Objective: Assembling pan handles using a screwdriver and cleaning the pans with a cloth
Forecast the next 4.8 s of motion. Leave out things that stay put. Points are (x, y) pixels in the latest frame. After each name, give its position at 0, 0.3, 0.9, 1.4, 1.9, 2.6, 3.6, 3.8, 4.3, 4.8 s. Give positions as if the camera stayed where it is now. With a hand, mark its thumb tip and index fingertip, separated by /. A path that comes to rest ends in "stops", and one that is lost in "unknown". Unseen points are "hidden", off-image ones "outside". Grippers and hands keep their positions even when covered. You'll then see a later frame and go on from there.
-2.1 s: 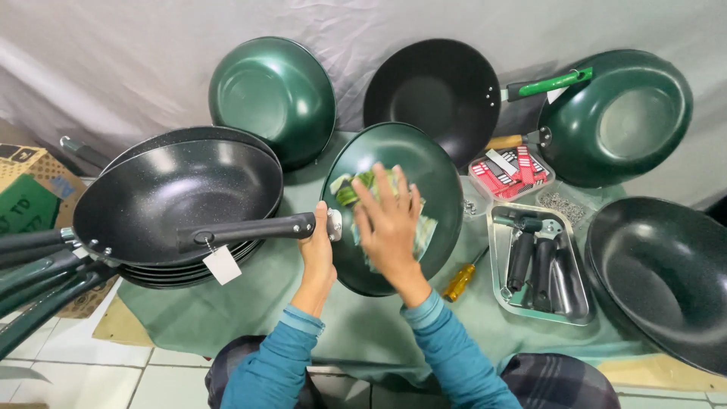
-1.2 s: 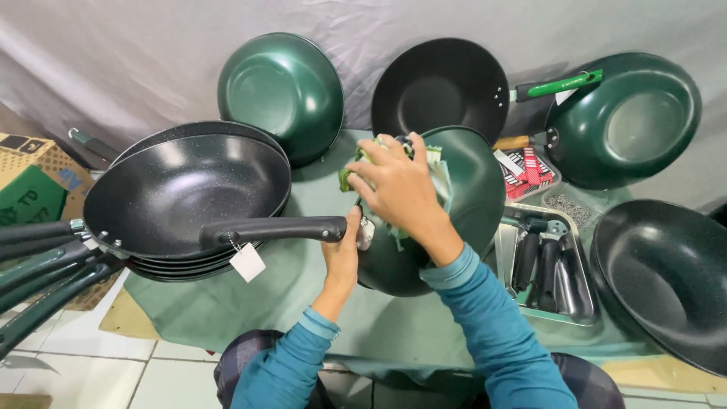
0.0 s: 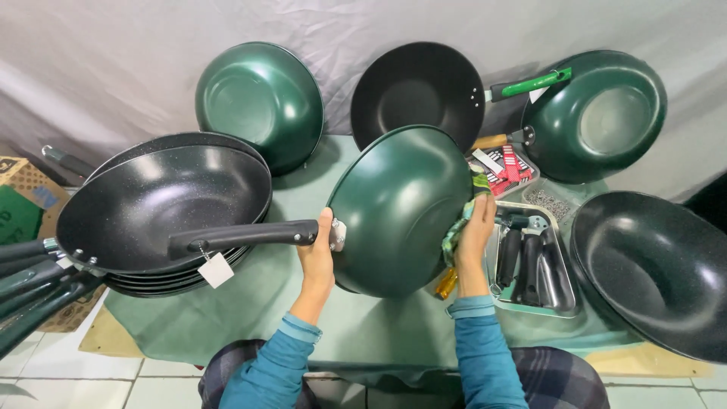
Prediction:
green wok with black interior and tagged handle: (400, 211) (402, 211) (389, 208) (384, 210) (384, 210) (384, 207) (393, 210) (401, 211) (404, 215) (395, 212)
green patterned cloth: (466, 216) (416, 190) (442, 260) (391, 234) (373, 223) (372, 259) (436, 256) (442, 246) (422, 186) (424, 183)
left hand: (325, 208)/(336, 231) (328, 210)/(337, 230) (324, 207)/(327, 221) (324, 208)/(325, 219) (326, 207)/(324, 216) (325, 205)/(322, 216) (320, 209)/(327, 226) (325, 209)/(335, 233) (330, 211)/(337, 236) (330, 210)/(333, 226)
right hand: (479, 190)/(484, 188) (403, 181)/(399, 158) (456, 241)/(462, 244) (383, 233)/(386, 206) (351, 214)/(346, 192) (341, 265)/(331, 250) (449, 244)/(464, 234) (452, 237)/(468, 220) (410, 172)/(408, 146) (421, 164)/(422, 142)

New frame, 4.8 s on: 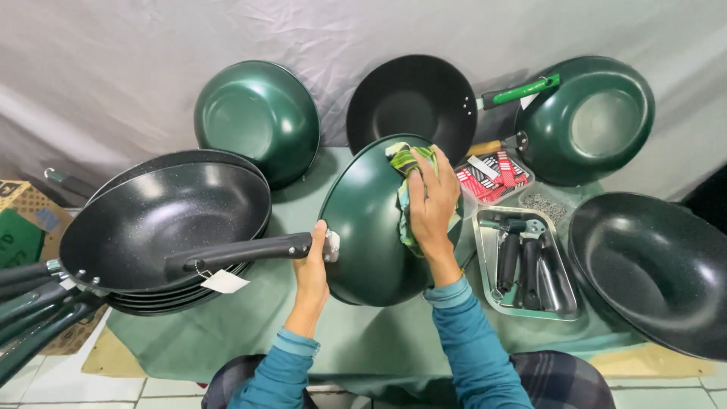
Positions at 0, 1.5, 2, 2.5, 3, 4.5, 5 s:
green patterned cloth: (416, 191) (383, 234) (446, 221) (425, 219) (450, 240) (446, 168) (437, 274)
left hand: (325, 221)/(328, 236) (336, 229)/(341, 241) (336, 229)/(341, 243) (334, 224)/(341, 243) (331, 222)/(341, 244) (332, 227)/(340, 245) (322, 224)/(328, 239)
right hand: (412, 173)/(412, 151) (362, 240)/(359, 215) (452, 210)/(465, 191) (422, 220)/(425, 193) (460, 222)/(475, 208) (442, 145)/(440, 138) (451, 251)/(459, 248)

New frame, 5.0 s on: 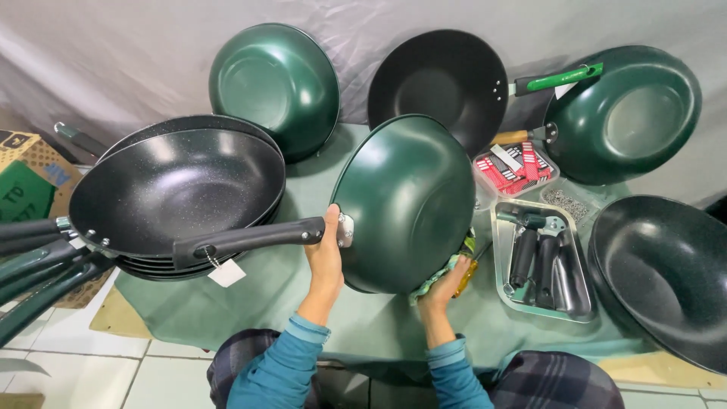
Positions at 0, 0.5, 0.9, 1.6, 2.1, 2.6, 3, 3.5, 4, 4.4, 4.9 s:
green wok with black interior and tagged handle: (403, 204) (398, 205) (387, 204) (425, 209) (435, 220) (426, 248) (411, 263) (398, 251) (409, 226) (413, 231) (415, 231)
green patterned cloth: (448, 266) (390, 236) (396, 272) (495, 213) (393, 205) (479, 244) (421, 323) (365, 339) (381, 324) (403, 298) (406, 296)
left hand: (335, 206)/(340, 221) (335, 206)/(338, 219) (329, 205)/(335, 216) (358, 217)/(362, 242) (355, 225)/(359, 248) (356, 214)/(351, 222) (325, 220)/(322, 208) (338, 236)/(324, 214) (340, 218)/(335, 198) (345, 213)/(347, 175) (340, 221)/(340, 220)
right hand: (465, 244)/(473, 242) (376, 241)/(382, 215) (391, 283)/(397, 261) (510, 189)/(517, 184) (343, 218)/(343, 201) (441, 206)/(446, 192) (402, 294)/(408, 270) (345, 320)/(351, 301) (362, 299)/(366, 283) (387, 280)/(393, 256) (393, 280)/(399, 256)

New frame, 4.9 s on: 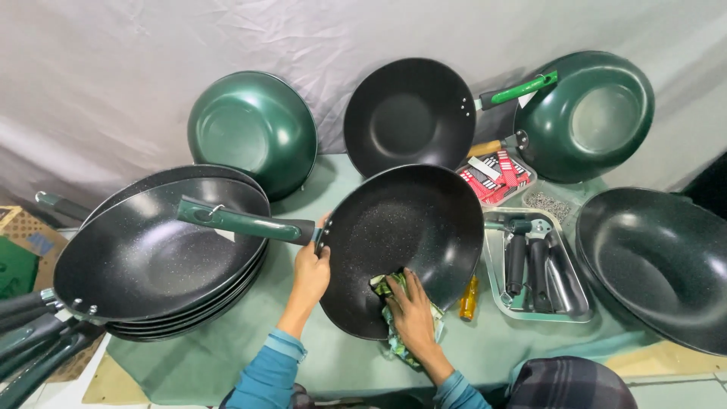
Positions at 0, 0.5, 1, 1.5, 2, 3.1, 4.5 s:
green patterned cloth: (402, 316) (398, 234) (388, 224) (370, 244) (349, 256) (344, 257) (351, 253)
left hand: (325, 251)/(326, 250) (327, 252)/(329, 214) (325, 251)/(330, 239) (329, 248)/(336, 241) (337, 233)/(321, 216) (315, 229)/(323, 212) (323, 234)/(331, 216)
right hand: (387, 302)/(389, 276) (416, 220)/(417, 213) (386, 220)/(395, 199) (356, 248)/(355, 228) (330, 260)/(332, 239) (332, 258)/(336, 241) (330, 240)/(331, 236)

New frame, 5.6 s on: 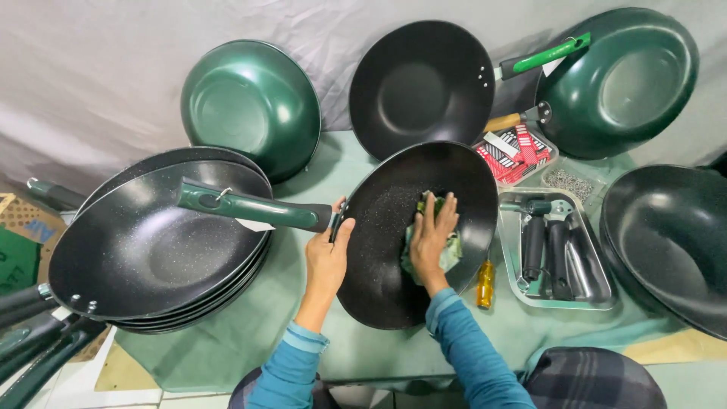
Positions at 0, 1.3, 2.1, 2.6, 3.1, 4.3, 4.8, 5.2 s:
green patterned cloth: (431, 236) (432, 228) (367, 196) (384, 160) (450, 218) (388, 241) (358, 249) (415, 198)
left hand: (352, 219)/(343, 200) (350, 211)/(348, 239) (346, 218)/(347, 237) (355, 218)/(352, 234) (347, 224)/(341, 205) stops
right hand: (418, 214)/(428, 192) (427, 212)/(432, 186) (378, 174)/(400, 147) (391, 144)/(381, 129) (440, 210)/(444, 188) (373, 249)/(374, 221) (343, 256)/(346, 226) (404, 190)/(423, 169)

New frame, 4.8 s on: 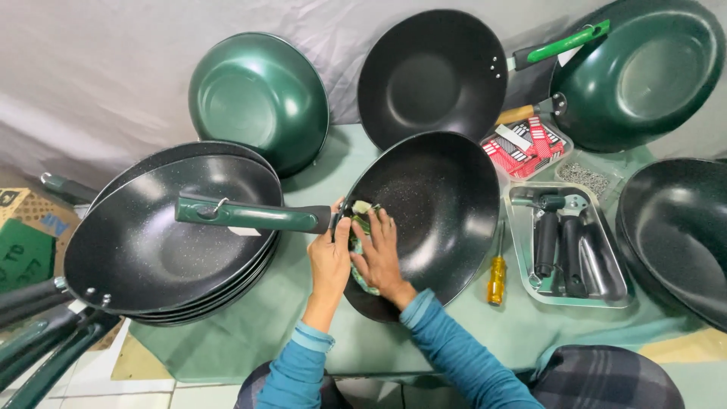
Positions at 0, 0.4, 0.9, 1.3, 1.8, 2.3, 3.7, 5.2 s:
green patterned cloth: (363, 244) (421, 192) (373, 286) (407, 273) (370, 317) (361, 319) (451, 249) (405, 159)
left hand: (348, 215)/(347, 198) (354, 213)/(351, 201) (348, 222)/(348, 202) (352, 222)/(350, 203) (344, 218)/(343, 203) (342, 221)/(343, 203) (351, 216)/(354, 224) (356, 217)/(354, 240)
right hand: (349, 251)/(351, 221) (410, 184)/(429, 162) (363, 291)/(357, 259) (396, 274)/(409, 242) (362, 313)/(356, 279) (355, 283)/(351, 249) (430, 240)/(441, 215) (399, 155)/(414, 128)

